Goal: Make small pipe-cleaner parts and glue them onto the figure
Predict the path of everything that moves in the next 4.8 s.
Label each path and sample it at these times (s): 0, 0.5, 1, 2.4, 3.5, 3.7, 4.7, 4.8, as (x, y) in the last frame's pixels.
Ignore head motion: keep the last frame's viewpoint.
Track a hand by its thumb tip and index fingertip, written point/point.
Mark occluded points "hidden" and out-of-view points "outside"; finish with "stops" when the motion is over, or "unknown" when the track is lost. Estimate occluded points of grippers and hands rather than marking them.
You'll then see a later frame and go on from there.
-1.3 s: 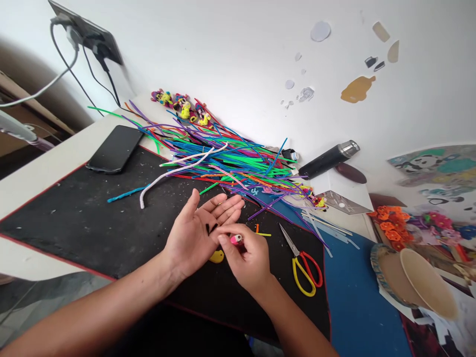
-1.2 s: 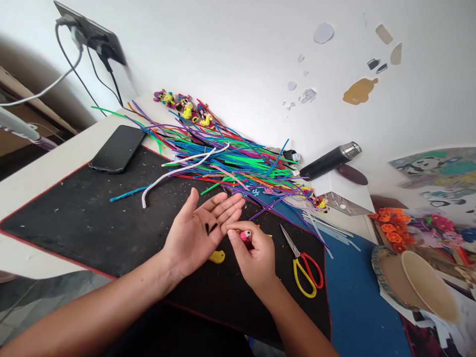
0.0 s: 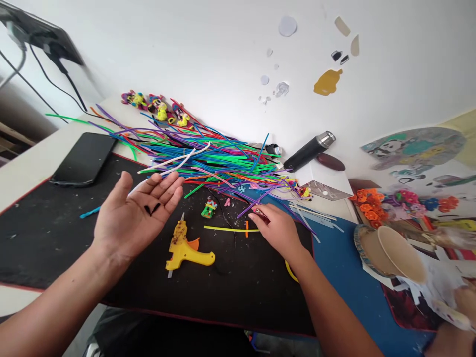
short black pipe-cleaner piece: (155, 208) (164, 210) (191, 225) (187, 235) (178, 238) hidden hidden hidden
short black pipe-cleaner piece: (148, 210) (156, 211) (185, 227) hidden hidden hidden hidden hidden
left hand: (127, 172)/(151, 171) (143, 177)/(165, 178) (177, 186)/(198, 193) (183, 197)/(203, 208) (185, 200)/(198, 211) (189, 200)/(200, 211) (188, 223)/(197, 209) (182, 215)/(190, 202)
right hand: (252, 213)/(251, 212) (254, 212)/(250, 215) (203, 226)/(200, 227) (192, 235)/(194, 240) (181, 241)/(184, 244) (181, 242)/(184, 245) (184, 235)/(190, 239) (188, 234)/(194, 239)

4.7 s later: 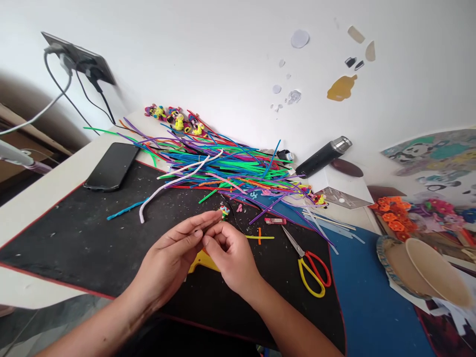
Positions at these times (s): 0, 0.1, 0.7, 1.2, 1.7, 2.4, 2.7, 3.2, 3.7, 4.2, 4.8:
short black pipe-cleaner piece: hidden hidden (232, 234) (229, 235) (230, 237) (228, 235) (230, 232) (225, 237) (223, 235) (222, 239) (204, 224)
left hand: (205, 227)/(212, 214) (199, 219)/(206, 207) (203, 209)/(203, 196) (228, 237)/(229, 238) (225, 238)/(227, 242) (232, 238)/(222, 252) (227, 239)/(220, 246) (225, 243)/(221, 252) (225, 239)/(216, 254) (224, 242)/(215, 256) (208, 228)/(197, 239)
right hand: (200, 239)/(205, 244) (204, 239)/(209, 244) (233, 231)/(236, 239) (232, 233)/(230, 241) (229, 236)/(228, 242) (231, 230)/(231, 238) (233, 227)/(234, 235) (229, 228)/(229, 239) (231, 226)/(226, 232) (226, 229)/(226, 238) (216, 239)/(216, 240)

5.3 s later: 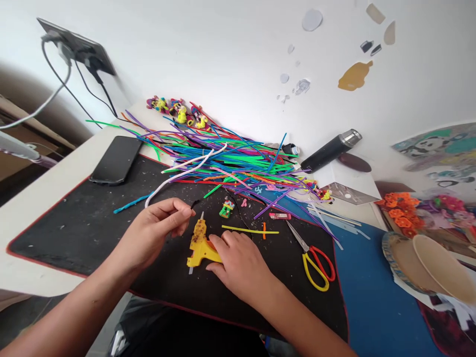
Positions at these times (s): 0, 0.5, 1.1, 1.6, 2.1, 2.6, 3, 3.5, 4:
yellow hot glue gun: (201, 249) (217, 239) (250, 219) stops
short black pipe-cleaner piece: (195, 205) (186, 194) (210, 203) (216, 203) stops
left hand: (196, 209)/(187, 220) (188, 199)/(182, 214) (213, 204)/(207, 216) (219, 203)/(214, 216) (220, 204)/(214, 218) (220, 204)/(209, 221) stops
right hand: (206, 269)/(209, 240) (216, 254)/(212, 245) (251, 222)/(237, 232) (247, 221)/(237, 237) (246, 221)/(239, 246) (248, 222)/(244, 249) (248, 221)/(247, 252) (248, 220)/(246, 250) (246, 222)/(245, 256)

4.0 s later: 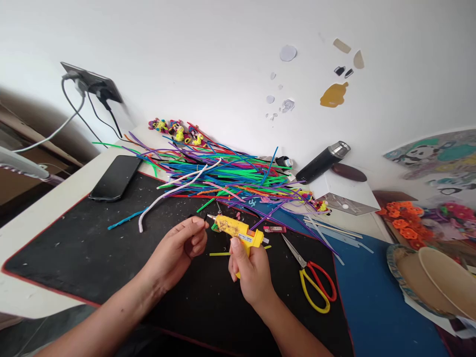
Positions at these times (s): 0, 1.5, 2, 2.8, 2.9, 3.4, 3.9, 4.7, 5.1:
yellow hot glue gun: (239, 232) (237, 233) (234, 238) (187, 278) (191, 280) stops
short black pipe-cleaner piece: (206, 218) (204, 219) (193, 213) (202, 217) (206, 220) (226, 232) (228, 236) (239, 239) (238, 238)
left hand: (209, 219)/(195, 238) (207, 219)/(192, 238) (197, 217)/(184, 235) (202, 217)/(198, 232) (208, 220)/(205, 233) (230, 234)/(213, 251) (235, 239)/(216, 254) (216, 231)/(231, 209) (218, 226)/(227, 218)
right hand: (233, 237)/(234, 273) (232, 238)/(234, 273) (224, 242)/(228, 267) (195, 274)/(198, 267) (211, 251)/(209, 256) (226, 232)/(226, 235) (229, 237)/(230, 240) (239, 239)/(241, 244) (238, 239)/(239, 245)

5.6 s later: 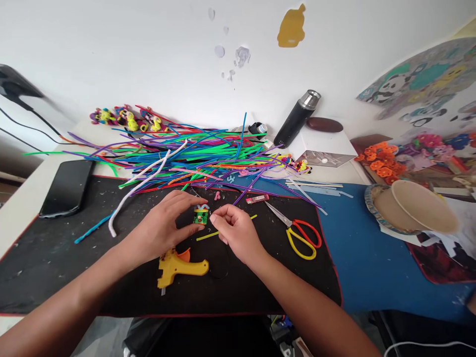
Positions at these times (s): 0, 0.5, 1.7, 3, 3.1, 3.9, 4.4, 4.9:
right hand: (209, 217)/(214, 222) (208, 219)/(213, 223) (210, 223)/(214, 226) (210, 219)/(207, 224) (209, 220)/(207, 224) (213, 218)/(207, 218) (211, 219)/(205, 215) (211, 221)/(205, 220)

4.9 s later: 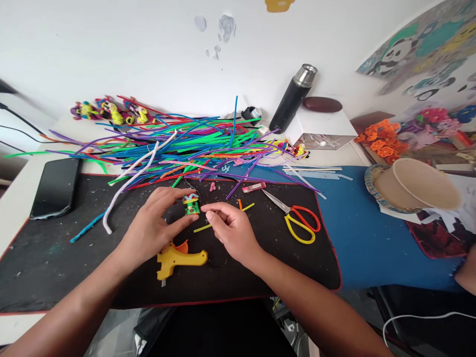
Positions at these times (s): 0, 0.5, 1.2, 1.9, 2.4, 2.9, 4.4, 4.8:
small green pipe-cleaner figure: (192, 205) (192, 205) (192, 206) (192, 206) (191, 207) (187, 200) (189, 196) (189, 196)
left hand: (198, 214)/(196, 194) (198, 214)/(196, 195) (198, 214)/(196, 196) (196, 214)/(195, 195) (196, 214)/(195, 196) (190, 205)/(191, 190) (142, 214)/(141, 214) (148, 211)/(150, 211)
right hand: (204, 212)/(199, 212) (206, 212)/(199, 211) (204, 213)/(197, 208) (205, 211)/(198, 206) (204, 211)/(197, 206) (211, 200)/(206, 199) (209, 206)/(207, 208) (203, 210)/(202, 213)

